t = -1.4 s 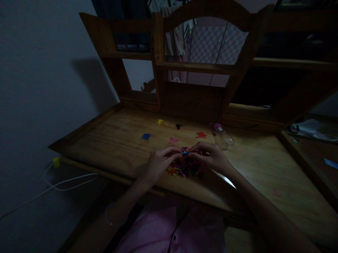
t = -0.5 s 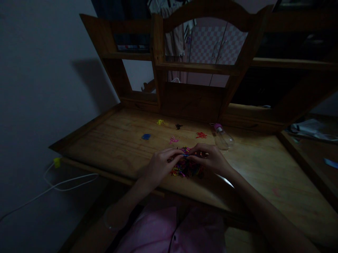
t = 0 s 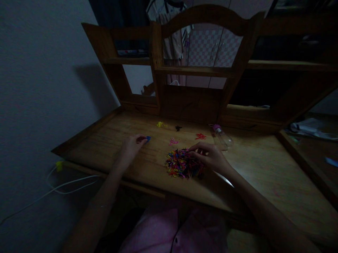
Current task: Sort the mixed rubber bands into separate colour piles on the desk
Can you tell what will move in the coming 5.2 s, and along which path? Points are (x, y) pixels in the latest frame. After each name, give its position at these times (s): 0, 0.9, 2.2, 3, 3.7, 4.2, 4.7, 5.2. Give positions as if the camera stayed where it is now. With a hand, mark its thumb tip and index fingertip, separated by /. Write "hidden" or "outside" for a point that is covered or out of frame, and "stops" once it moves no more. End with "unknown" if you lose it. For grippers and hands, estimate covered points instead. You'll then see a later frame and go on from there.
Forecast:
left hand: (147, 139)/(147, 138) (190, 154)/(190, 149) (182, 157)/(185, 155) (176, 159)/(178, 160) (178, 156)/(180, 156) (191, 155)/(193, 152) (191, 153)/(191, 150) (191, 154)/(190, 151)
right hand: (192, 153)/(189, 152) (193, 152)/(192, 152) (195, 152)/(194, 151) (197, 158)/(193, 154) (197, 149)/(195, 148) (196, 153)/(194, 149) stops

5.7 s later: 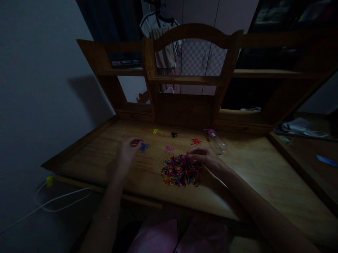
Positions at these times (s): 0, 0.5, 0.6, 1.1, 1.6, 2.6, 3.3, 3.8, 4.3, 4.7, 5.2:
blue rubber band: hidden hidden hidden hidden hidden hidden hidden (184, 162) (182, 161) (144, 146) (144, 147)
left hand: (143, 142)/(143, 140) (141, 146)/(142, 140) (140, 145)/(141, 140) (173, 171)/(176, 166) (178, 181)/(179, 177) (192, 182)/(194, 179) (188, 176)/(191, 175) (180, 168)/(183, 165) (178, 163)/(180, 161) (144, 145)/(144, 143) (142, 147)/(143, 145)
right hand: (191, 157)/(189, 154) (191, 156)/(190, 154) (191, 155)/(190, 153) (187, 160)/(185, 159) (190, 154)/(187, 157) (195, 150)/(192, 153) (195, 150)/(192, 153) (188, 155)/(186, 158) (187, 160)/(183, 160) (189, 154)/(187, 158) (190, 154)/(187, 157)

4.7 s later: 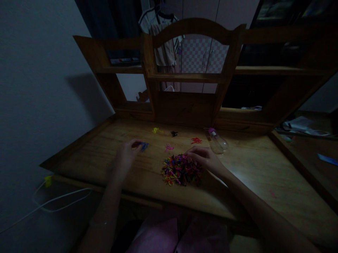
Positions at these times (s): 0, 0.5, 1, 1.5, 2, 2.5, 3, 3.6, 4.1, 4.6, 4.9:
left hand: (143, 145)/(143, 142) (141, 147)/(142, 144) (140, 146)/(140, 143) (164, 160)/(167, 160) (166, 163)/(166, 163) (168, 165)/(165, 167) (186, 185)/(183, 180) (180, 180)/(180, 178) (178, 175)/(178, 173) (175, 171)/(182, 168) (176, 170)/(182, 163)

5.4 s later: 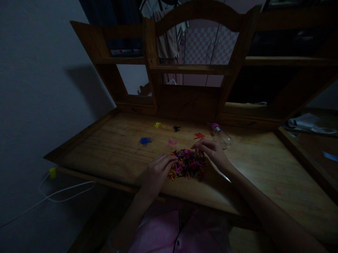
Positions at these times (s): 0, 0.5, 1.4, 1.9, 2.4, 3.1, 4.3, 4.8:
black rubber band: hidden hidden (184, 163) (186, 159) (185, 158) (185, 157) (179, 155) (144, 141)
left hand: (176, 162)/(179, 161) (174, 160)/(173, 161) (181, 163)/(182, 162) (185, 160)/(183, 157) (183, 160)/(183, 156) (183, 160)/(184, 155) (176, 157)/(180, 154) (142, 143)/(143, 140)
right hand: (198, 146)/(193, 149) (197, 146)/(193, 150) (191, 152)/(189, 153) (188, 162)/(185, 158) (188, 162)/(185, 155) (189, 158)/(185, 154) (191, 151)/(189, 154) (196, 144)/(193, 151)

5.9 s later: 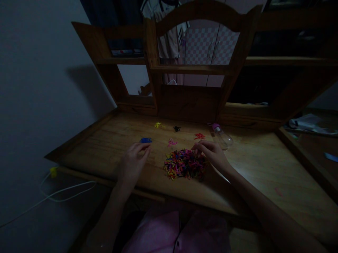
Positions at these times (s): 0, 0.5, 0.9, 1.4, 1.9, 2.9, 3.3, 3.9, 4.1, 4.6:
black rubber band: (149, 145) (148, 146) (158, 142) (178, 128) hidden hidden hidden hidden hidden hidden
left hand: (149, 149)/(150, 145) (146, 148)/(144, 148) (155, 143)/(155, 143) (178, 129)/(178, 127) (179, 173)/(180, 164) (181, 173)/(182, 172) (180, 172)/(181, 169) (184, 173)/(186, 171) (185, 173)/(185, 172) (188, 169)/(188, 167)
right hand: (197, 144)/(194, 151) (198, 144)/(193, 151) (197, 144)/(194, 151) (200, 141)/(196, 148) (196, 161)/(192, 155) (200, 144)/(198, 147) (202, 142)/(199, 146) (201, 142)/(199, 146) stops

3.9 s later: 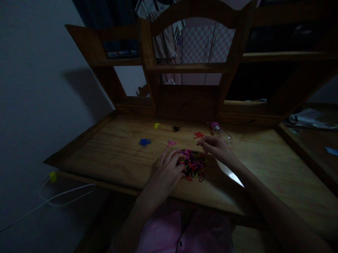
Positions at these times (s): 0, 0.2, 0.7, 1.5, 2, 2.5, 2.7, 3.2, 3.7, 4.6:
black rubber band: hidden hidden hidden (184, 160) (185, 161) (187, 156) (186, 157) (178, 127) hidden hidden
left hand: (185, 173)/(186, 172) (185, 173)/(185, 172) (188, 170)/(188, 168) (183, 163)/(185, 158) (183, 165)/(185, 158) (187, 164)/(185, 156) (184, 162)/(185, 158) (169, 168)/(172, 165) (169, 167)/(173, 165) (171, 168)/(176, 158)
right hand: (201, 142)/(198, 146) (200, 143)/(198, 146) (199, 143)/(197, 148) (188, 162)/(186, 158) (188, 161)/(188, 160) (190, 156)/(189, 155) (190, 158)/(188, 157) (181, 127)/(181, 128) (189, 118)/(188, 124) (198, 150)/(194, 151)

